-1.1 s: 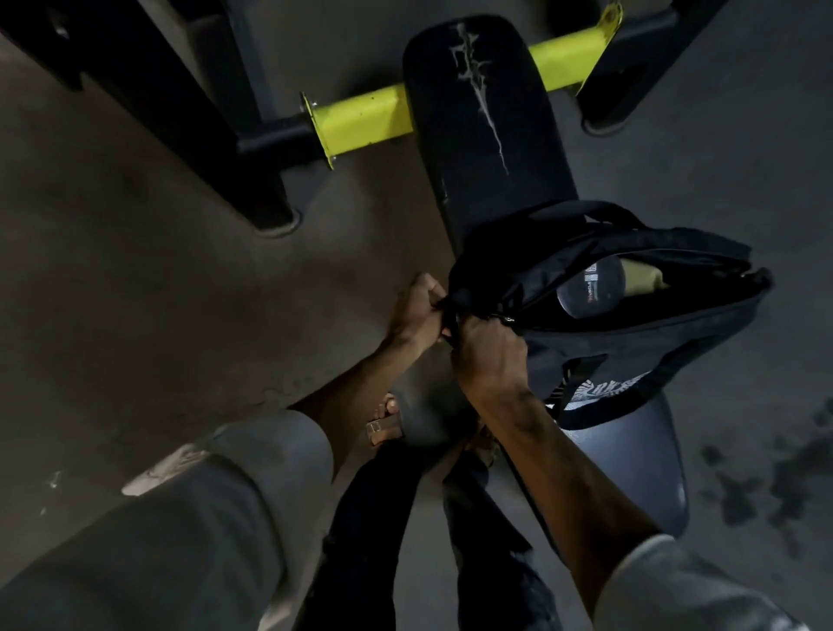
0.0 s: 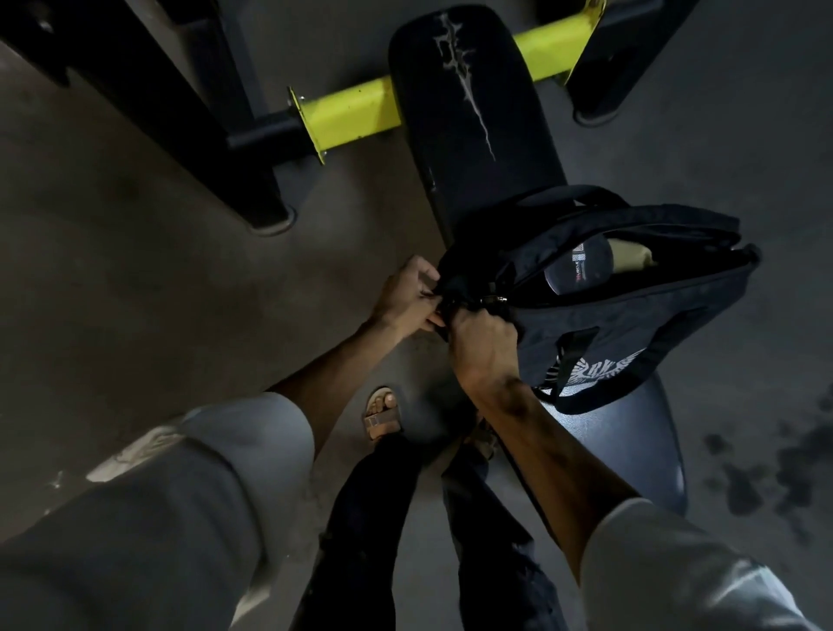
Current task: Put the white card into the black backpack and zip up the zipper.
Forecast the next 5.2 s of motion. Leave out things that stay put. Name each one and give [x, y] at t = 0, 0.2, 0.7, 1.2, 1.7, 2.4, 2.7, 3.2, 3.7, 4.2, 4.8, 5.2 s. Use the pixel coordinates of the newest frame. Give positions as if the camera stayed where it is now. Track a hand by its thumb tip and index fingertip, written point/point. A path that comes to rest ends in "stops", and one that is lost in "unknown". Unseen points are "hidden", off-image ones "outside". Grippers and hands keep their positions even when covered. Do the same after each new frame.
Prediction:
black duffel bag with white winged logo: [588, 297] [588, 296] [588, 300] [592, 302] [614, 301] [609, 300] [610, 305] [612, 308] [637, 310] [638, 307] [632, 306] [625, 305]
left hand: [438, 300]/[432, 282] [448, 320]/[437, 325] [462, 359]/[455, 364] [465, 357]/[455, 354] [456, 315]/[464, 280] [456, 316]/[468, 284] [464, 305]/[471, 304] [479, 299]/[471, 307] [549, 301]/[550, 291] [641, 286]/[643, 274] [696, 277]/[684, 275] [687, 287]/[680, 272]
right hand: [467, 318]/[461, 322] [451, 373]/[467, 381] [472, 366]/[488, 360] [481, 372]/[494, 360] [489, 320]/[490, 286] [486, 315]/[485, 282] [477, 333]/[491, 298] [523, 311]/[513, 290] [586, 305]/[578, 288] [671, 293]/[667, 277] [779, 279]/[770, 263] [779, 255]/[786, 247]

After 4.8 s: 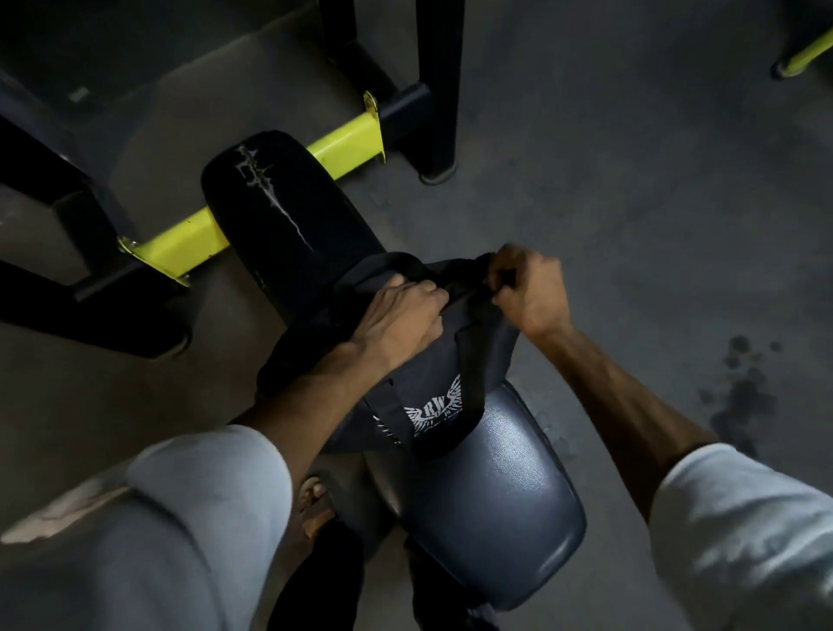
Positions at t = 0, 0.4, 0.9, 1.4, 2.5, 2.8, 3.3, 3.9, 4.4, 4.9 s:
black duffel bag with white winged logo: [397, 351] [401, 350] [395, 354] [378, 364] [375, 360] [369, 358] [371, 360] [375, 359] [356, 356] [377, 386]
left hand: [437, 311]/[430, 312] [433, 322]/[423, 311] [276, 444]/[268, 442] [295, 443]/[289, 432] [251, 414]/[260, 412] [221, 374]/[233, 372] [218, 383]/[233, 372] [286, 392]/[271, 352] [222, 296]/[239, 284] [300, 261]/[325, 256]
right hand: [508, 292]/[494, 282] [515, 269]/[523, 260] [312, 447]/[324, 411] [296, 455]/[291, 434] [291, 441]/[308, 427] [277, 444]/[293, 427] [262, 461]/[277, 438] [418, 324]/[401, 290] [443, 366]/[426, 339] [424, 435]/[419, 403]

